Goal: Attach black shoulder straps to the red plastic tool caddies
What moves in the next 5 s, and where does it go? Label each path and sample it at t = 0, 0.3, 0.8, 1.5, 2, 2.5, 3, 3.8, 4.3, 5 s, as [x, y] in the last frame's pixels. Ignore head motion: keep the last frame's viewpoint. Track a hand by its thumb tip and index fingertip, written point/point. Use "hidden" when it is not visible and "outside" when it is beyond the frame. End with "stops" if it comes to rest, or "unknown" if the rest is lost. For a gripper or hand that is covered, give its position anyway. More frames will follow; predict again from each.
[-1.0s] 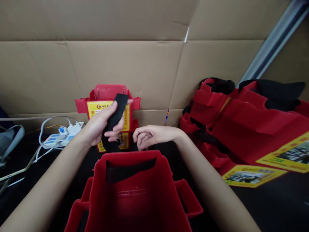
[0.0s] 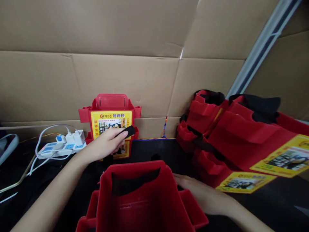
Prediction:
black strap with metal rings: [127, 133] [128, 134] [128, 126] [146, 141] [159, 136] [126, 133] [127, 129] [133, 135] [109, 142] [117, 147]
left hand: [129, 132]/[121, 144] [136, 139]/[134, 140] [135, 133]/[125, 138] [125, 129]/[124, 128] [124, 124]/[123, 131] [138, 140]/[136, 138] [139, 137]/[132, 138] [114, 126]/[116, 125] [111, 117]/[106, 118] [119, 129]/[119, 131]
right hand: [173, 192]/[164, 181] [180, 138]/[168, 134] [138, 126]/[137, 118] [161, 130]/[160, 133] [157, 114]/[156, 119] [151, 117]/[144, 116] [138, 136]/[132, 138] [144, 148]/[134, 129] [156, 163]/[146, 158] [149, 147]/[150, 142]

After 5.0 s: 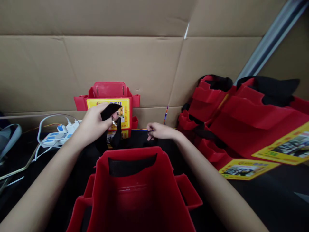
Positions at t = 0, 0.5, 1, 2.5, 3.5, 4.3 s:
black strap with metal rings: [116, 135] [135, 138] [136, 135] [139, 118] [134, 127] [131, 125]
left hand: [116, 117]/[117, 119] [115, 130]/[119, 136] [135, 136]/[138, 127] [127, 120]/[123, 122] [129, 126]/[125, 129] [127, 122]/[128, 124]
right hand: [149, 136]/[149, 132] [149, 131]/[151, 133] [142, 131]/[143, 139] [135, 119]/[136, 118] [137, 121]/[132, 122] [132, 124]/[130, 120]

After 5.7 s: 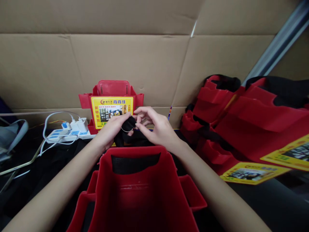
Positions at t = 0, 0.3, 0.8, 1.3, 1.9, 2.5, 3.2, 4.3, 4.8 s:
black strap with metal rings: [127, 128] [129, 125] [138, 119] [131, 115] [132, 129] [117, 114] [130, 127] [140, 117] [144, 116]
left hand: [133, 111]/[139, 122] [133, 113]/[140, 118] [136, 122]/[141, 117] [134, 113]/[136, 101] [128, 112]/[125, 94] [117, 101]/[127, 104] [135, 120]/[131, 128] [135, 127]/[134, 117] [138, 129]/[134, 116]
right hand: [139, 124]/[134, 112] [145, 115]/[145, 107] [161, 102]/[160, 100] [132, 127]/[128, 133] [143, 116]/[144, 118] [141, 117]/[142, 119] [139, 119]/[135, 116] [161, 108]/[160, 102] [164, 98]/[156, 97]

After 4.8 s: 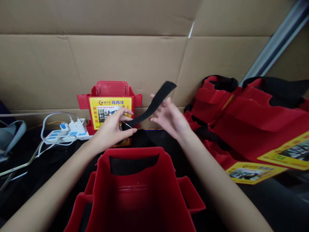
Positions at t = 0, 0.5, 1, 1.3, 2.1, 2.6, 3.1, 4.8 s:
black strap with metal rings: [142, 117] [143, 119] [133, 134] [138, 130] [139, 132] [139, 132] [141, 133] [134, 132]
left hand: [136, 130]/[133, 116] [135, 125]/[130, 121] [136, 129]/[131, 121] [138, 134]/[135, 124] [129, 131]/[129, 128] [137, 129]/[139, 131] [137, 128]/[133, 126] [111, 136]/[113, 137]
right hand: [161, 99]/[154, 97] [152, 108]/[150, 109] [137, 121]/[138, 128] [144, 128]/[134, 122] [134, 128]/[136, 128] [138, 124]/[137, 123] [135, 127]/[137, 128] [146, 134]/[141, 123]

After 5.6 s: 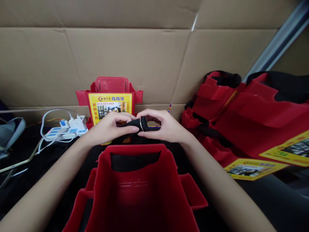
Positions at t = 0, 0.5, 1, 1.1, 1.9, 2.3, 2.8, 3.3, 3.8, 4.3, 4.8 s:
black strap with metal rings: [136, 124] [134, 122] [138, 122] [137, 121] [144, 113] [141, 92] [131, 95] [128, 85] [138, 96] [158, 124] [153, 124]
red plastic tool caddy: [138, 189] [138, 189] [138, 189] [138, 189] [138, 189] [138, 189] [138, 189] [150, 193] [151, 193] [151, 193] [145, 188]
left hand: [139, 129]/[135, 132] [135, 123]/[127, 125] [140, 128]/[136, 125] [141, 126]/[137, 125] [132, 127]/[125, 134] [141, 83]/[147, 82] [132, 55]/[134, 63] [131, 31]/[137, 35] [137, 60]/[132, 67] [157, 132]/[158, 128] [152, 128]/[153, 126]
right hand: [140, 132]/[136, 120] [141, 128]/[136, 115] [138, 125]/[133, 116] [136, 125]/[133, 117] [169, 91]/[162, 82] [154, 68]/[154, 50] [128, 123]/[131, 103] [128, 146]/[116, 125] [166, 110]/[164, 102] [170, 131]/[168, 115] [169, 184]/[164, 184]

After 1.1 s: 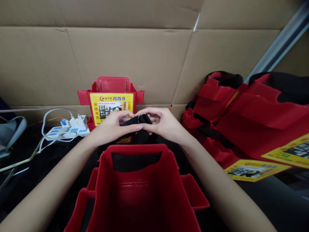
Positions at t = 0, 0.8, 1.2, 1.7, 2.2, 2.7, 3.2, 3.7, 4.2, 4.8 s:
black strap with metal rings: [138, 121] [146, 113] [143, 92] [132, 96] [130, 85] [139, 96] [160, 124] [155, 125] [147, 117] [146, 121]
red plastic tool caddy: [139, 189] [139, 189] [139, 189] [139, 189] [151, 193] [152, 194] [152, 194] [146, 189] [117, 198] [131, 196]
left hand: [143, 126]/[139, 125] [133, 127]/[126, 135] [144, 83]/[149, 82] [134, 55]/[136, 63] [133, 31]/[139, 35] [139, 60]/[134, 67] [159, 133]/[160, 128] [153, 128]/[154, 126] [152, 126]/[151, 120] [150, 123]/[146, 134]
right hand: [138, 125]/[134, 117] [171, 92]/[164, 83] [157, 69]/[157, 50] [130, 123]/[133, 104] [130, 147]/[118, 125] [167, 110]/[165, 102] [172, 132]/[170, 115] [171, 185]/[166, 185] outside outside

